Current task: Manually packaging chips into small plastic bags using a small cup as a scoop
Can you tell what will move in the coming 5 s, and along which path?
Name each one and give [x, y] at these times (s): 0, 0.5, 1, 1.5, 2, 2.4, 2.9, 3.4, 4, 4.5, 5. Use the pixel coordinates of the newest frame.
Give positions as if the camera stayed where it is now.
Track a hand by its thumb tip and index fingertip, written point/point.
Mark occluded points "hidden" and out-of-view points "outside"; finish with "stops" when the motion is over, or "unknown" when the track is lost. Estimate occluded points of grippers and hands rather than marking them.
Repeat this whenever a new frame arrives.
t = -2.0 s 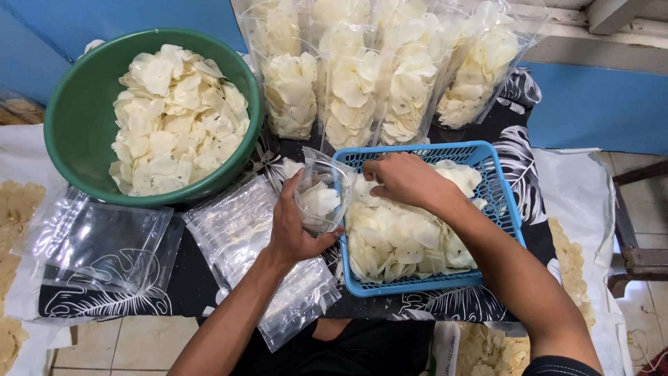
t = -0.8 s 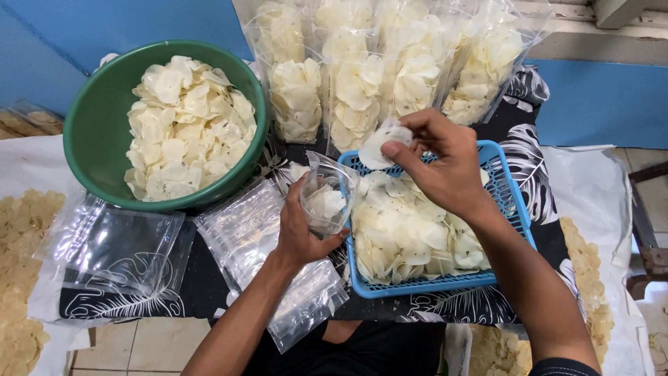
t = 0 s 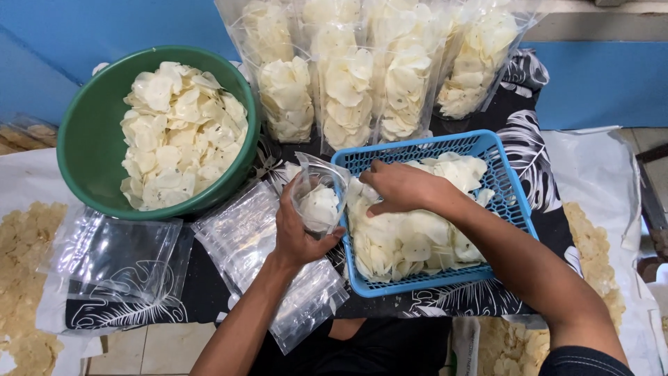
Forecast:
small bunch of pale chips: hidden hidden [380, 176] [383, 185] [388, 172] [339, 190] [322, 205] stops
right hand: [373, 212]/[368, 185] [371, 197]/[355, 183] [372, 179]/[372, 179] [375, 180]/[377, 176] [372, 169]/[368, 163] [319, 180]/[319, 173] [374, 173]/[377, 166] [379, 202]/[363, 178] [389, 201]/[364, 185] [386, 173]/[379, 174] [379, 192]/[379, 186]

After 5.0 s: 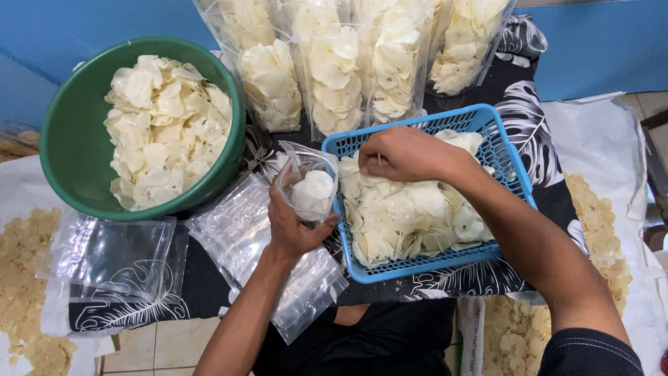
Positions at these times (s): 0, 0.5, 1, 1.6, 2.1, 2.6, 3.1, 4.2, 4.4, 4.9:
right hand: [371, 174]/[371, 169] [370, 177]/[366, 175] [358, 158]/[355, 158] [309, 159]/[303, 140] [360, 170]/[369, 156] [358, 170]/[367, 165] [353, 149]/[351, 141] [355, 182]/[350, 166] [361, 175]/[363, 168] [363, 189]/[365, 182]

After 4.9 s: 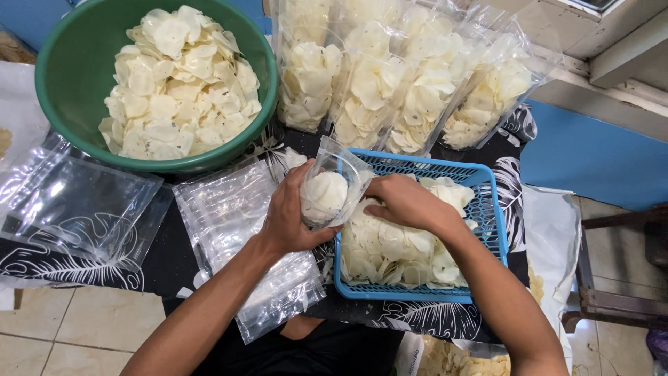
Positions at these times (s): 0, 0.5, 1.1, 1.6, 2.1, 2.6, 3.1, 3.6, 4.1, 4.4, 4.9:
clear plastic pouch partly filled with chips: [332, 188] [331, 187] [332, 188] [334, 189] [333, 186] [331, 182] [331, 180] [325, 181] [334, 189] [335, 185] [298, 149]
round pale chip: hidden [406, 149] [333, 184] hidden hidden hidden hidden hidden hidden hidden hidden
round pale chip: hidden hidden hidden hidden hidden hidden [361, 161] [294, 202] [249, 243] [249, 243] hidden
left hand: [343, 224]/[312, 161] [344, 220]/[312, 159] [345, 221]/[314, 162] [348, 222]/[318, 161] [349, 221]/[318, 160] [348, 219]/[317, 157] [349, 214]/[319, 156] [348, 214]/[316, 163] [353, 221]/[322, 163] [352, 216]/[319, 155] [312, 174]/[288, 113]
right hand: [370, 209]/[372, 203] [399, 144]/[402, 124] [375, 157]/[368, 146] [372, 194]/[375, 192] [374, 195]/[366, 188] [376, 186]/[370, 177] [392, 165]/[385, 160] [371, 167]/[369, 156] [369, 168]/[363, 159] [388, 169]/[378, 164] [262, 281]/[255, 252]

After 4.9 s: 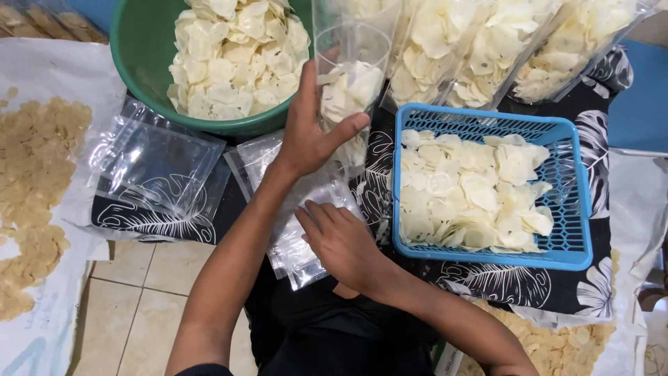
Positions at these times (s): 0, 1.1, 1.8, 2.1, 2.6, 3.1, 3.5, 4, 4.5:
clear plastic pouch partly filled with chips: [350, 92] [372, 93] [379, 120] [380, 122] [405, 130] [382, 110] [369, 110] [387, 115] [394, 116]
pair of pale chips: hidden hidden hidden [506, 193] [513, 95] [383, 110] hidden hidden hidden
thin pale chips: hidden hidden hidden hidden hidden hidden hidden [451, 140] [505, 57]
left hand: [365, 120]/[339, 50] [390, 130]/[369, 61] [401, 173]/[377, 95] [401, 173]/[375, 98] [413, 183]/[392, 88] [405, 158]/[362, 80] [394, 147]/[341, 83] [402, 158]/[367, 91] [407, 157]/[375, 92]
right hand: [310, 234]/[303, 206] [308, 220]/[312, 216] [488, 193]/[495, 171] [489, 193]/[498, 180] [496, 85]/[513, 68] [504, 39]/[501, 51] [479, 109]/[489, 119] [461, 144]/[469, 135] [509, 60]/[529, 31]

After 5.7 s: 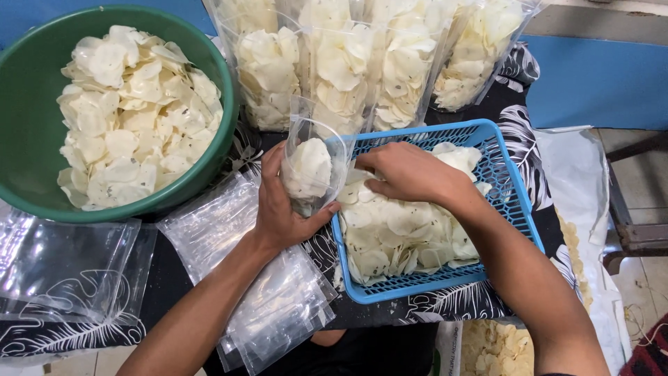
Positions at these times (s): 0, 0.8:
right hand: [372, 182]/[371, 171] [376, 163]/[381, 165]

